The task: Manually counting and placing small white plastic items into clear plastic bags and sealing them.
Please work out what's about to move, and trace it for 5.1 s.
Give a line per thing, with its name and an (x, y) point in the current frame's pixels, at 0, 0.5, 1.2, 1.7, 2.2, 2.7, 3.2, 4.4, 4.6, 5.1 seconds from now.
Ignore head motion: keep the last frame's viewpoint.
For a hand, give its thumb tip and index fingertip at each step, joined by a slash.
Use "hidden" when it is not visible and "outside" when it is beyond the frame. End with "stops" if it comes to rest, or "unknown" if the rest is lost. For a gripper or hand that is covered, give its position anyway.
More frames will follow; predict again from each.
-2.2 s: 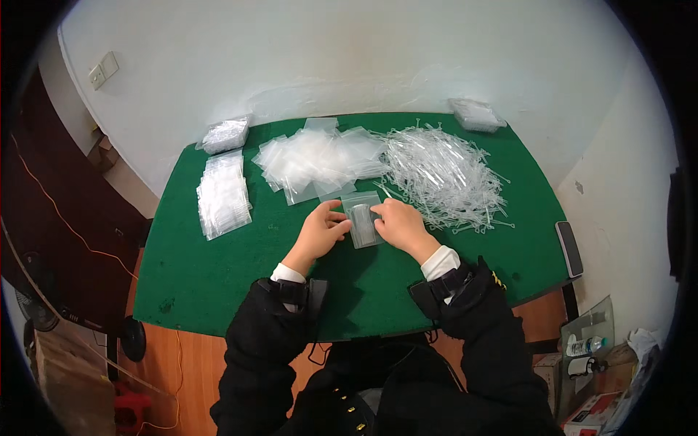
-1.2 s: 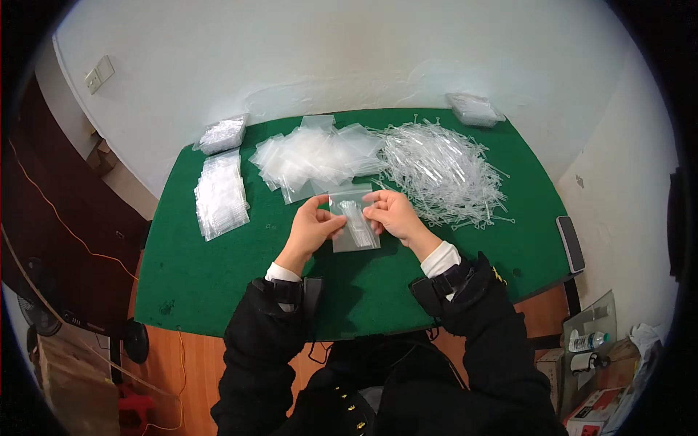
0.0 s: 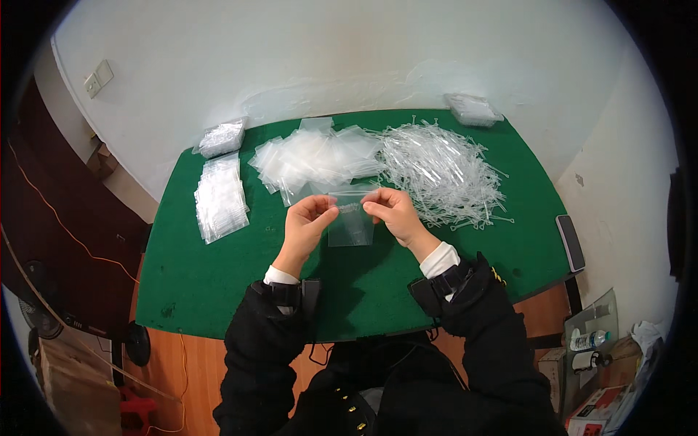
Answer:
clear zip bag with plastic sticks: (351, 217) (351, 222) (359, 235) (362, 240) (366, 243) (366, 243) (378, 239) (377, 237) (376, 239) (375, 248)
left hand: (334, 210)/(334, 200) (343, 215)/(345, 209) (343, 215)/(345, 217) (345, 217)/(341, 217) (346, 221)/(343, 218) (344, 221)/(341, 220) (349, 237)/(346, 236) (348, 228)/(344, 230) stops
right hand: (365, 205)/(363, 205) (358, 213)/(354, 210) (362, 205)/(361, 209) (360, 210)/(359, 213) (357, 215)/(359, 213) (363, 210)/(364, 210) (362, 208)/(363, 209) (366, 202)/(365, 205) (369, 203)/(369, 201) (357, 227)/(358, 224)

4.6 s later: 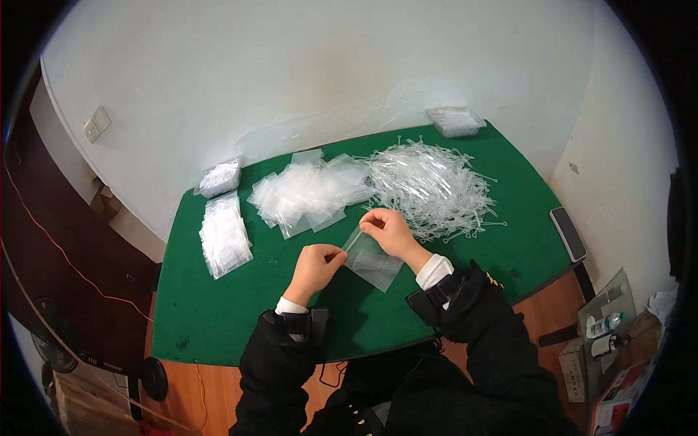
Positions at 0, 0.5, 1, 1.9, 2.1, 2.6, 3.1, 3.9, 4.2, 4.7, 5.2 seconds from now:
clear zip bag with plastic sticks: (373, 261) (372, 269) (369, 265) (366, 276) (369, 272) (372, 260) (367, 278) (369, 270) (371, 267) (368, 262) (371, 269)
right hand: (362, 227)/(362, 225) (353, 251)/(354, 248) (359, 239)/(363, 239) (351, 247)/(351, 246) (354, 241)/(354, 241) unknown

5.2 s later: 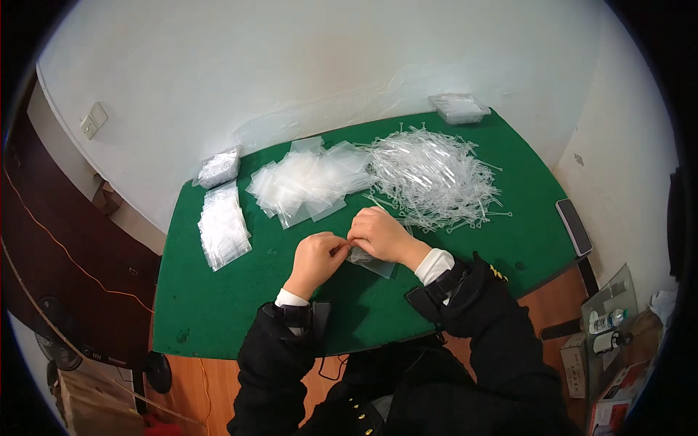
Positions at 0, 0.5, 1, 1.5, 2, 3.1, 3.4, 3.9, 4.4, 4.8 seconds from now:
clear zip bag with plastic sticks: (372, 259) (371, 254) (375, 252) (368, 266) (370, 262) (360, 251) (352, 234) (357, 229) (356, 232) (345, 228)
left hand: (347, 249)/(344, 247) (346, 247)/(342, 246) (347, 251)/(341, 253) (352, 248)/(347, 247) (348, 247)/(342, 248) (341, 241)/(338, 243) (328, 230)/(329, 238) (335, 232)/(338, 224) (338, 239)/(343, 229) (326, 231)/(324, 224)
right hand: (354, 243)/(353, 241) (360, 233)/(362, 232) (363, 227)/(366, 226) (353, 240)/(355, 237) (357, 231)/(360, 228) (354, 238)/(362, 236) (363, 220)/(372, 223) (374, 197)/(379, 202) (370, 206)/(372, 202) (353, 231)/(352, 221)

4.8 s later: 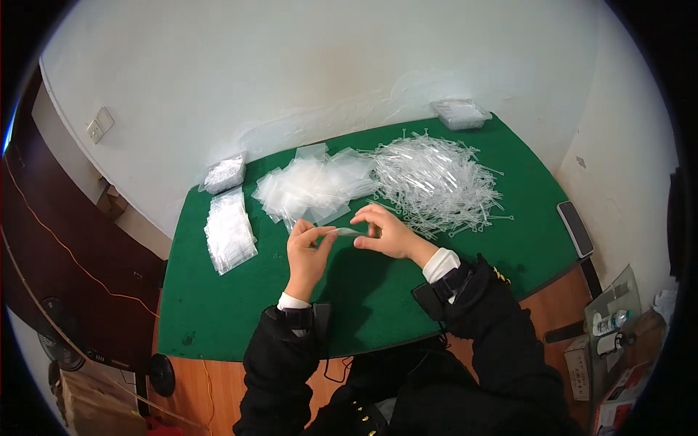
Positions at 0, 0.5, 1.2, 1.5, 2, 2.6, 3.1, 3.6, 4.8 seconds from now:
clear zip bag with plastic sticks: (349, 232) (353, 231) (359, 233) (360, 232) (284, 248) (236, 252) (237, 255) (233, 262) (233, 262)
left hand: (331, 236)/(329, 229) (330, 231)/(330, 236) (343, 239)/(340, 246) (343, 241)/(340, 246) (268, 256)/(265, 260) (223, 260)/(216, 263) (228, 236)/(214, 233) (348, 228)/(344, 224) (343, 238)/(341, 236)
right hand: (357, 236)/(357, 225) (368, 214)/(369, 215) (378, 200)/(383, 207) (378, 202)/(383, 208) (380, 198)/(382, 202) (387, 205)/(395, 197) (403, 204)/(408, 194) (384, 212)/(385, 196) (395, 205)/(399, 198)

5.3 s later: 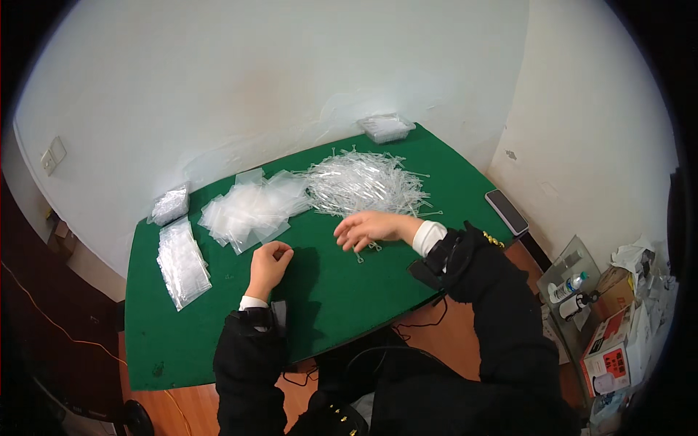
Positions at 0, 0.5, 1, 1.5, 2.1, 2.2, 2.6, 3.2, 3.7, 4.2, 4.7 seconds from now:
clear plastic stick with loop end: hidden hidden hidden hidden hidden hidden (345, 208) (312, 225) (294, 244) (237, 239) (250, 235)
left hand: (290, 252)/(288, 251) (294, 254)/(291, 253) (296, 253)/(292, 251) (297, 252)/(293, 250) (297, 254)/(294, 252) (297, 253)/(293, 251) (297, 254)/(293, 252) (295, 249)/(290, 241) (283, 237)/(295, 235) (232, 235)/(241, 234) (243, 231)/(260, 230)
right hand: (351, 236)/(342, 234) (381, 207)/(373, 203) (381, 214)/(371, 203) (381, 196)/(378, 193) (359, 208)/(357, 207) (359, 209)/(358, 208) (345, 213)/(345, 209) (310, 224)/(310, 224) (301, 256)/(303, 260) (342, 217)/(342, 218) (340, 231)/(339, 230)

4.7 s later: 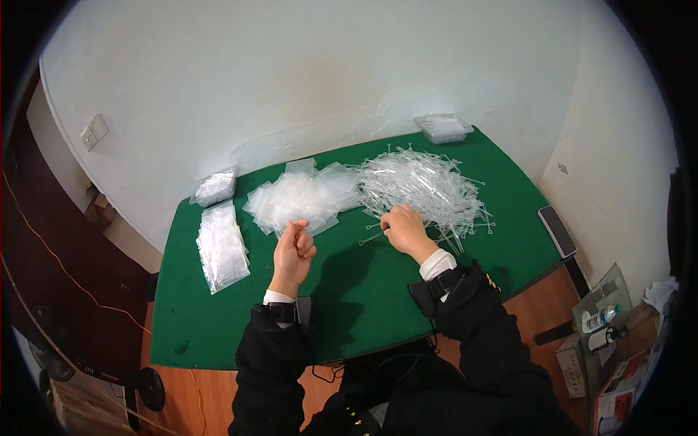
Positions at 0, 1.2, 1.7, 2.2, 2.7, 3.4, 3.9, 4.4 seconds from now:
clear plastic stick with loop end: (294, 227) (314, 227) (323, 231) (324, 232) (323, 232) (288, 225) (289, 229) (293, 231)
clear plastic stick with loop end: (375, 237) (342, 229) (335, 237) (335, 240) (332, 241) (290, 228) (291, 232) (295, 234)
left hand: (288, 222)/(306, 223) (308, 225)/(321, 223) (314, 228)/(328, 225) (317, 230)/(332, 224) (316, 229)/(330, 228) (281, 224)/(292, 218) (281, 226)/(292, 228) (288, 226)/(301, 226)
right hand: (387, 231)/(386, 230) (347, 236)/(346, 237) (341, 241)/(342, 248) (338, 246)/(347, 259) (336, 251)/(342, 260) (390, 212)/(391, 215) (395, 221)/(394, 220) (396, 222)/(397, 222)

